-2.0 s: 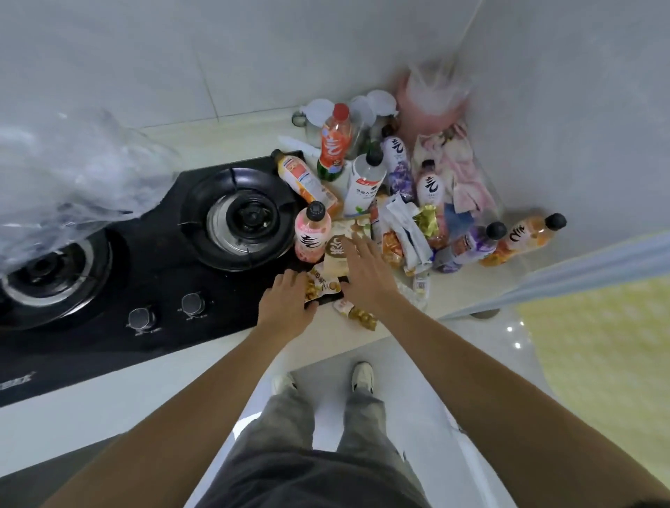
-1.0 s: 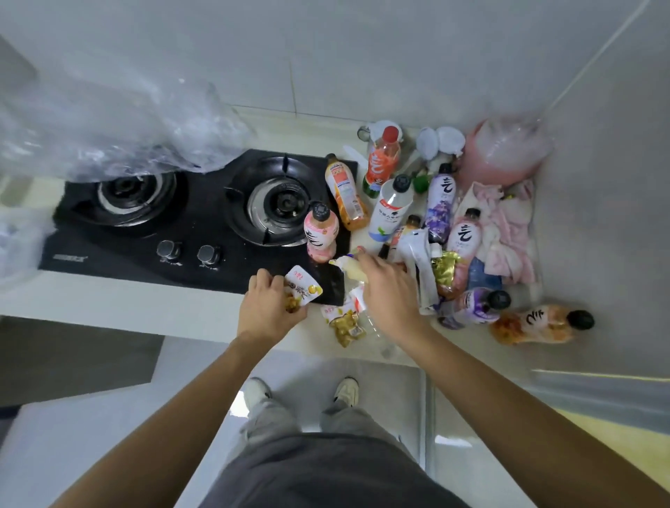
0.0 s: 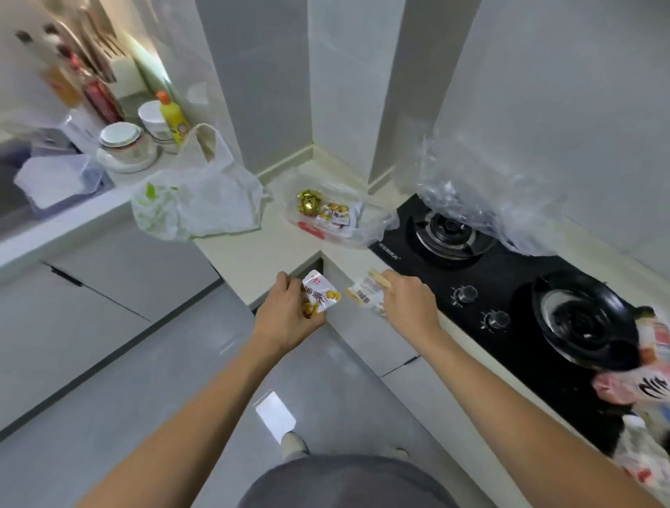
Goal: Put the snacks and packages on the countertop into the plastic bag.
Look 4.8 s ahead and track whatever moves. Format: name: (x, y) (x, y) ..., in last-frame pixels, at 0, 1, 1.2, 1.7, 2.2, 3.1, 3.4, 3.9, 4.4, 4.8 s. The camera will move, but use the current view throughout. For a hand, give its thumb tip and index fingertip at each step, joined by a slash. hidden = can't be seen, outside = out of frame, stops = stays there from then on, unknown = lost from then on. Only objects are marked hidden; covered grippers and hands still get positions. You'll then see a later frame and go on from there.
white and yellow nut packet: (318, 293) (324, 203) (323, 211) (319, 205) (305, 195) stops
beige biscuit packet: (368, 291) (340, 199) (340, 203) (339, 202) (341, 210) stops
left hand: (324, 312)/(301, 298) (315, 204)/(315, 188) (306, 207)/(314, 194) (304, 203)/(309, 191) (320, 203)/(330, 191) (586, 452)/(601, 417) (644, 480)/(652, 449) outside outside outside
right hand: (391, 289)/(383, 281) (357, 189)/(347, 181) (347, 218)/(335, 204) (325, 212)/(339, 196) (344, 216)/(364, 212) outside/(659, 506) outside outside outside outside

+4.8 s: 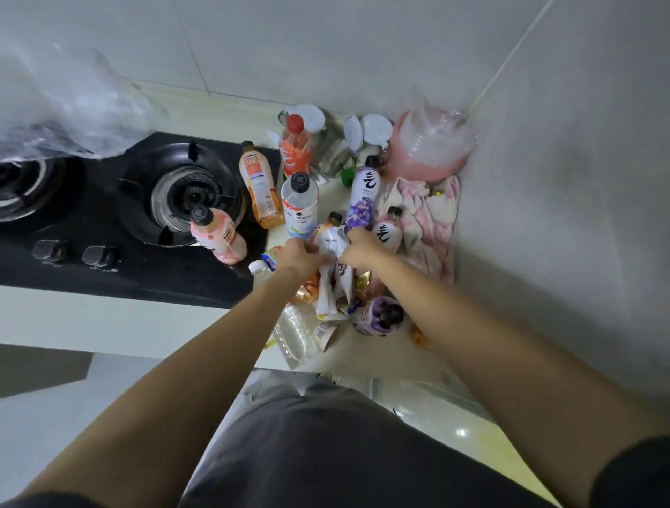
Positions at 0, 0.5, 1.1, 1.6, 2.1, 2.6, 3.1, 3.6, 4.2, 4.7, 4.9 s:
white snack bar packet: (327, 278) (324, 277) (213, 315) outside outside outside outside stops
white snack bar packet: (342, 270) (343, 268) (262, 294) outside outside outside outside outside stops
left hand: (332, 255)/(319, 255) (321, 257)/(315, 268) (176, 292)/(183, 302) outside outside outside outside outside outside outside outside
right hand: (343, 258)/(348, 248) (345, 255)/(350, 246) (244, 287)/(246, 288) outside outside outside outside outside outside outside outside

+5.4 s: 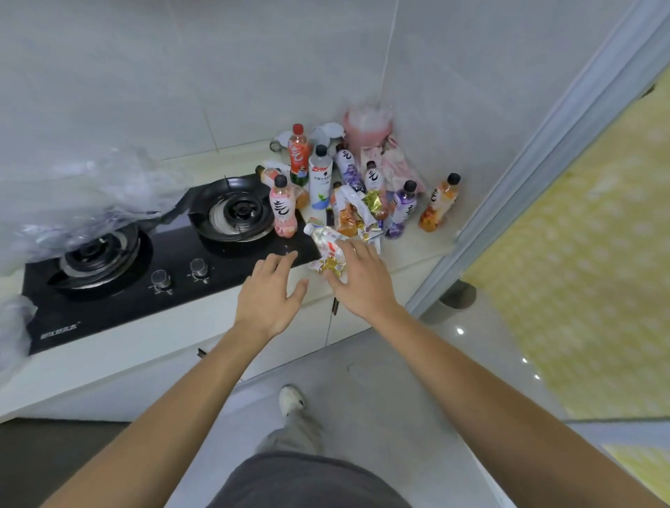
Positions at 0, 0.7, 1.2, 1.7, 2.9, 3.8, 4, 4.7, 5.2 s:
long white wrapped snack: (359, 207) (359, 207) (358, 200) (360, 206) (294, 246) outside outside outside outside
gold foil packet: (373, 203) (373, 203) (371, 198) (369, 203) (318, 210) outside outside outside outside
left hand: (304, 280)/(292, 254) (335, 208)/(327, 200) (352, 196)/(353, 181) (355, 197)/(359, 190) (294, 231)/(288, 218) outside outside outside outside
right hand: (330, 272)/(341, 245) (346, 211)/(363, 201) (361, 206)/(367, 202) (367, 202)/(365, 201) (325, 199)/(323, 190) outside outside outside outside

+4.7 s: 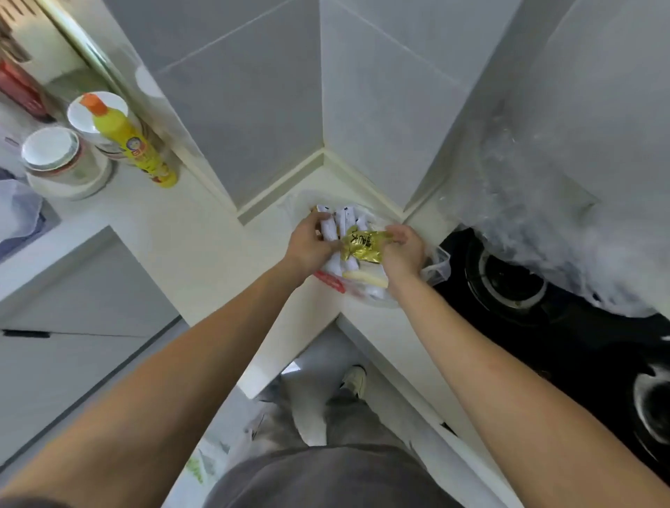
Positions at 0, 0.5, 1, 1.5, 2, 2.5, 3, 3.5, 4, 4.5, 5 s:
gold foil packet: (364, 245) (348, 242) (359, 244) stops
left hand: (347, 242)/(332, 216) (327, 241)/(327, 219) (333, 251)/(339, 227) (494, 413)/(503, 366) outside outside outside outside outside outside outside
right hand: (384, 249)/(383, 232) (350, 256)/(354, 231) (361, 265)/(376, 240) (516, 430)/(552, 411) outside outside outside outside outside outside outside

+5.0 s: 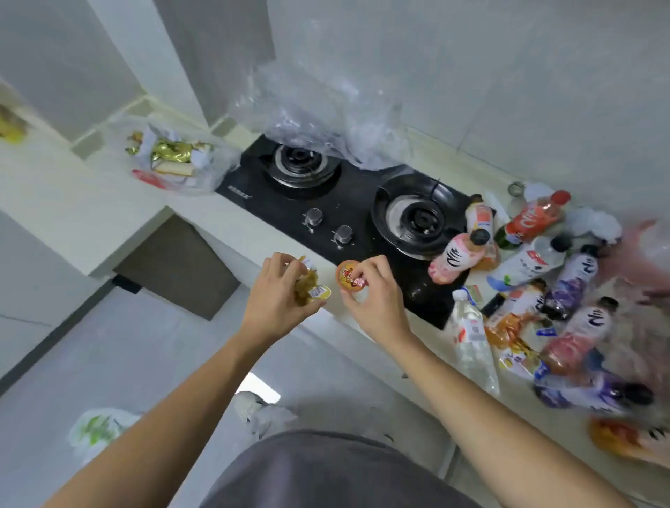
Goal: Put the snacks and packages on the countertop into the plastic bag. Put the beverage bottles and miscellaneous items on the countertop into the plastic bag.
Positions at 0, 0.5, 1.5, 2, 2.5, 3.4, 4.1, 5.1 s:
yellow bean snack packet: (309, 286) (108, 212) (146, 136) (131, 135) (131, 135) hidden hidden hidden
small snack cup with orange lid: (352, 275) (147, 199) (165, 126) hidden hidden hidden hidden hidden
left hand: (323, 300)/(303, 276) (118, 220)/(101, 205) (149, 148)/(146, 134) (119, 131)/(122, 118) (143, 151)/(163, 135) (357, 357)/(378, 328) (482, 325)/(456, 317) (477, 316)/(452, 311)
right hand: (345, 295)/(357, 285) (137, 213)/(150, 197) (166, 133)/(164, 126) (149, 132)/(156, 121) (176, 165)/(201, 153) (398, 388)/(431, 381) (502, 329)/(509, 330) (519, 299)/(540, 305)

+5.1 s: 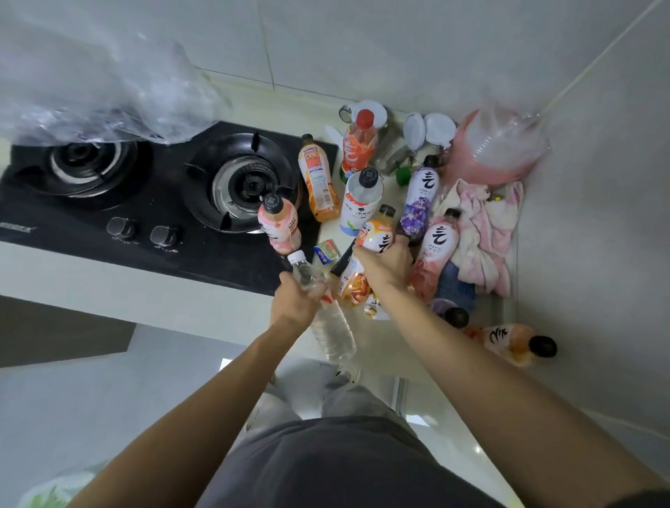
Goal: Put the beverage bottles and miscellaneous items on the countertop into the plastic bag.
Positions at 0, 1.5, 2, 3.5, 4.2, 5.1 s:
clear water bottle with white cap: (323, 309) (195, 253) stops
orange soda bottle with black cap: (367, 255) (250, 257) stops
black stick sachet: (343, 258) (343, 258) (343, 258) (339, 265) (212, 328) outside
white and yellow snack pouch: (375, 308) (375, 308) (375, 308) (362, 314) (252, 339) outside
left hand: (322, 281)/(299, 284) (197, 271)/(195, 231) (194, 296)/(169, 265) (319, 283)/(332, 278) (216, 350)/(225, 342) outside
right hand: (358, 249)/(385, 245) (233, 280)/(262, 248) (294, 304)/(314, 275) (365, 332)/(360, 301) (285, 348)/(247, 327) outside

